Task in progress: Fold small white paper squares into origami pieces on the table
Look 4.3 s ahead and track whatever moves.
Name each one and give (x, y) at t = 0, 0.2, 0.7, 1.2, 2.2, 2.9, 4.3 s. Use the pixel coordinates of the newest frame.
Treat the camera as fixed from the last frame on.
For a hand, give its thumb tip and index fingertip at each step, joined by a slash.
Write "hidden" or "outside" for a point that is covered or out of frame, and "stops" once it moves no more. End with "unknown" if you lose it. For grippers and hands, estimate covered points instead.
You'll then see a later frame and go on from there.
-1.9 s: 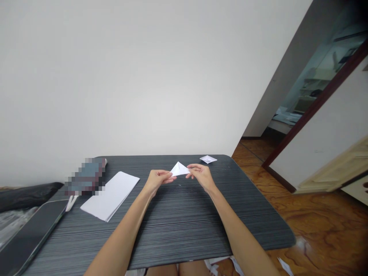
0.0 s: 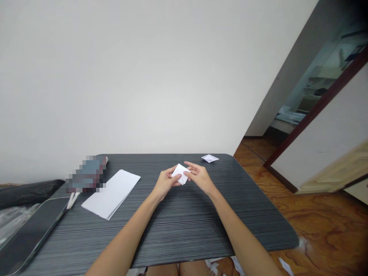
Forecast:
white folded origami paper: (181, 174) (183, 172) (183, 171) (186, 173) (185, 179) (185, 180) (186, 182)
left hand: (183, 175)/(182, 166) (185, 176)/(180, 166) (183, 174)/(177, 163) (188, 179)/(187, 168) (180, 177)/(184, 172) (181, 176)/(184, 174) (182, 179)/(183, 184)
right hand: (184, 173)/(182, 163) (185, 172)/(185, 172) (184, 172)/(185, 178) (192, 165)/(190, 170) (188, 175)/(184, 171) (187, 173)/(186, 175) (187, 175)/(186, 179)

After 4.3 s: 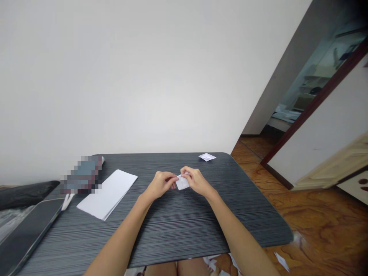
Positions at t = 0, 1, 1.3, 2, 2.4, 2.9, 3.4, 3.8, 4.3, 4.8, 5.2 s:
white folded origami paper: (182, 182) (180, 170) (180, 170) (180, 172) (182, 173) (185, 177) (181, 180) stops
left hand: (178, 178)/(180, 183) (173, 171)/(172, 178) (173, 170)/(171, 178) (173, 171)/(172, 178) (175, 173)/(174, 180) (179, 176)/(180, 179) (177, 180)/(179, 183) (177, 186)/(179, 184) (176, 181)/(179, 182) (174, 178)/(174, 180) (172, 179)/(171, 181)
right hand: (184, 175)/(182, 178) (180, 170)/(179, 174) (178, 174)/(177, 176) (183, 166)/(178, 171) (185, 165)/(180, 173) (182, 169)/(182, 175) (183, 186)/(181, 183) (183, 185)/(179, 182) (183, 180)/(182, 182) stops

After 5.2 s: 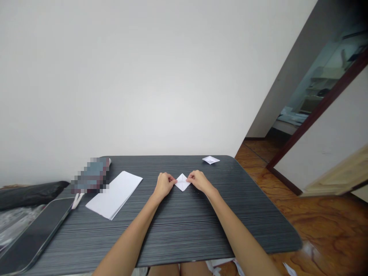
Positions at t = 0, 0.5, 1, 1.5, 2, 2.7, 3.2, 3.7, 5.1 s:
white folded origami paper: (182, 182) (182, 183) (184, 184) (182, 184) (182, 185) (183, 233) (183, 201) (182, 193) (183, 189)
left hand: (176, 181)/(175, 183) (175, 181)/(174, 180) (181, 184)/(183, 185) (167, 186)/(178, 182) (178, 186)/(181, 184) (177, 186)/(178, 191) (182, 200)/(186, 193) (181, 193)/(183, 194) (178, 185)/(181, 187)
right hand: (188, 180)/(188, 182) (187, 182)/(187, 179) (193, 184)/(183, 181) (194, 189)/(180, 183) (186, 191)/(180, 183) (188, 249)/(181, 230) (182, 211)/(180, 198) (186, 199)/(184, 199) (189, 188)/(183, 191)

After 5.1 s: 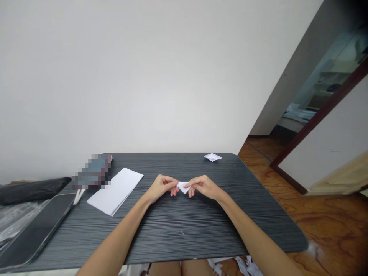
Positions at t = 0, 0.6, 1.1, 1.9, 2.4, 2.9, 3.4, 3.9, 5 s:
white folded origami paper: (184, 186) (185, 177) (186, 179) (185, 183) (185, 185) (188, 182) (184, 179) (184, 179) (181, 181)
left hand: (179, 182)/(182, 185) (177, 181)/(182, 178) (179, 183)/(184, 180) (182, 181)/(184, 186) (183, 182)/(184, 189) (183, 183)/(186, 186) (187, 187)/(185, 175) (183, 183)/(185, 172) (183, 182)/(182, 169)
right hand: (190, 186)/(184, 188) (190, 174)/(191, 177) (192, 175)/(190, 175) (188, 176)/(189, 175) (188, 177)/(187, 176) (191, 172)/(191, 173) (184, 182)/(185, 169) (185, 181)/(180, 173) (186, 184)/(178, 178)

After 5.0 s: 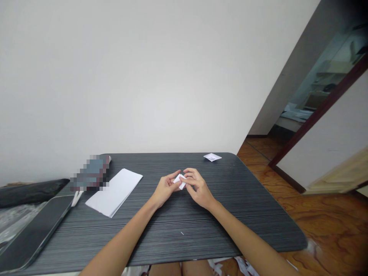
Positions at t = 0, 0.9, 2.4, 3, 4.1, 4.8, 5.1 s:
white folded origami paper: (181, 181) (187, 187) (183, 185) (183, 187) (185, 184) stops
left hand: (183, 182)/(181, 170) (194, 196)/(187, 173) (181, 182)/(183, 182) (181, 184)/(183, 184) (185, 191)/(188, 182) (182, 189)/(184, 181) (183, 190)/(187, 186)
right hand: (185, 184)/(178, 179) (187, 178)/(187, 186) (187, 181)/(183, 184) (185, 182)/(183, 185) (192, 178)/(189, 179) (191, 189)/(185, 186) (191, 188)/(186, 189)

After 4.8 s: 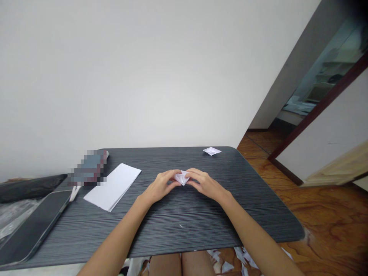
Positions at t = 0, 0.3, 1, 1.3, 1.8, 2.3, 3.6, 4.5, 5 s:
white folded origami paper: (182, 178) (183, 179) (184, 175) (183, 175) (182, 179) (183, 178) (183, 178) (218, 157) (216, 156)
left hand: (180, 183)/(183, 175) (181, 184)/(185, 180) (180, 179)/(181, 175) (179, 178)/(180, 171) (184, 181)/(182, 186) (181, 176)/(180, 184) (175, 175)/(176, 180) (130, 184)/(126, 172) (130, 184)/(127, 177)
right hand: (189, 183)/(184, 180) (189, 182)/(184, 183) (188, 178)/(187, 177) (186, 179)/(185, 173) (184, 179)/(182, 183) (187, 173)/(187, 182) (192, 176)/(193, 186) (232, 159)/(226, 158) (220, 165)/(215, 162)

